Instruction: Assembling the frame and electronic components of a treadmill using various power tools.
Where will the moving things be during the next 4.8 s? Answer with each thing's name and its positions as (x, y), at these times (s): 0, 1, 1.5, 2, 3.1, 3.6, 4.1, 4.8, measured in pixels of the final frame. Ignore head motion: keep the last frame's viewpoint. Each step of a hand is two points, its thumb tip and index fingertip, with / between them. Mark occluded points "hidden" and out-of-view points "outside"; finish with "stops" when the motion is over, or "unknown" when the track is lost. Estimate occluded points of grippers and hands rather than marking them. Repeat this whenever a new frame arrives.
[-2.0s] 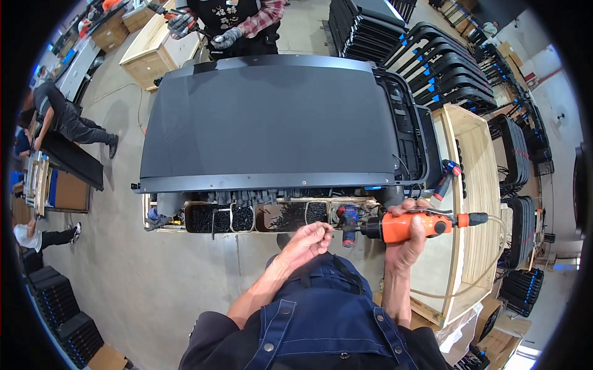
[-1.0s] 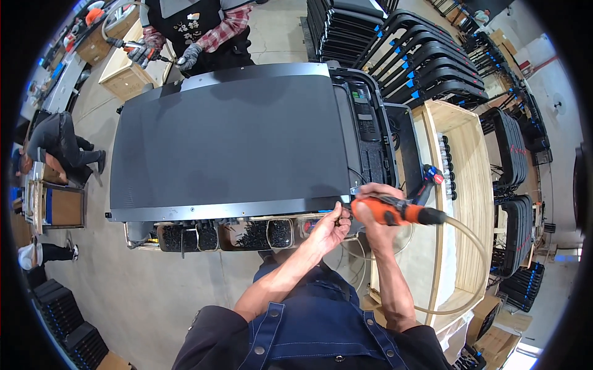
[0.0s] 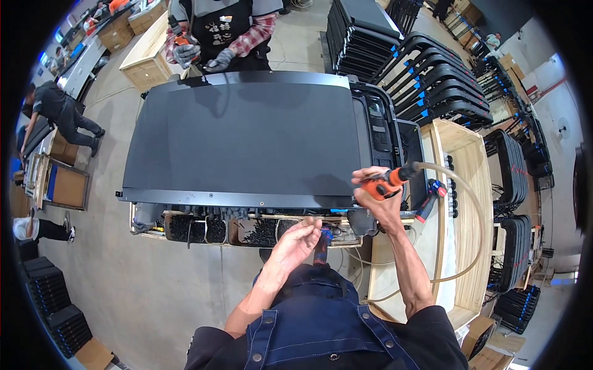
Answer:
orange pneumatic screwdriver: (383, 184) (374, 227) (335, 228) (282, 198) (268, 180) (281, 196) (290, 201) (225, 201)
small black screw: hidden (300, 233) (280, 223) (275, 206) hidden hidden hidden hidden
left hand: (311, 228)/(312, 219) (289, 228)/(293, 222) (271, 218)/(277, 215) (270, 201)/(282, 205) (240, 229)/(255, 229) (231, 237)/(240, 235) (212, 232)/(221, 234) (198, 239)/(207, 239)
right hand: (358, 191)/(365, 174) (362, 226)/(373, 205) (319, 226)/(338, 202) (258, 198)/(271, 176) (249, 191)/(251, 168) (269, 199)/(276, 172) (274, 207)/(281, 186) (213, 208)/(217, 183)

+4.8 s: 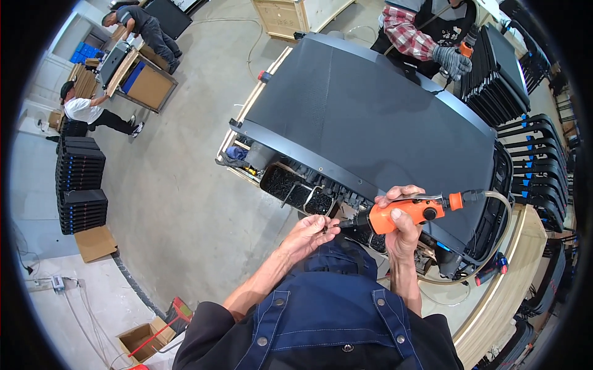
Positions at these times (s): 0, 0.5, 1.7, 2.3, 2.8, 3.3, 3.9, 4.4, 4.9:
orange pneumatic screwdriver: (409, 212) (408, 208) (328, 170) (324, 154) (329, 143) (355, 163) (305, 147) (254, 120) (224, 115)
small black screw: hidden hidden hidden hidden hidden hidden (277, 180) (264, 148) hidden
left hand: (321, 216)/(329, 219) (323, 209)/(330, 212) (325, 173)/(332, 187) (301, 192)/(316, 196) (296, 201)/(309, 201) (294, 197)/(305, 199) (271, 171)/(278, 175) (257, 141)/(266, 141) (256, 136)/(264, 130)
right hand: (395, 213)/(405, 189) (396, 204)/(409, 185) (306, 169)/(311, 153) (303, 164)/(302, 146) (310, 158)/(315, 132) (341, 170)/(350, 143) (289, 151)/(304, 130) (242, 123)/(262, 103) (215, 127)/(220, 107)

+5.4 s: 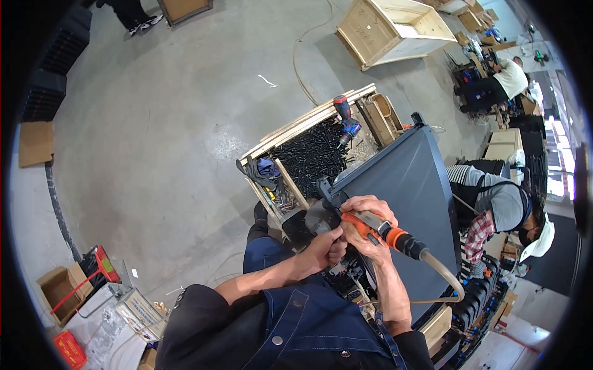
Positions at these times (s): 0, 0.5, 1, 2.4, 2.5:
orange pneumatic screwdriver: (375, 229) (378, 221) (391, 236) hidden hidden
left hand: (341, 223)/(342, 239) (342, 232)/(348, 249) (344, 248)/(345, 263) (299, 272)/(293, 268) (302, 275)/(296, 271)
right hand: (345, 221)/(358, 208) (346, 220)/(357, 208) (362, 236)/(378, 213) (365, 312)/(367, 311) (365, 315)/(367, 314)

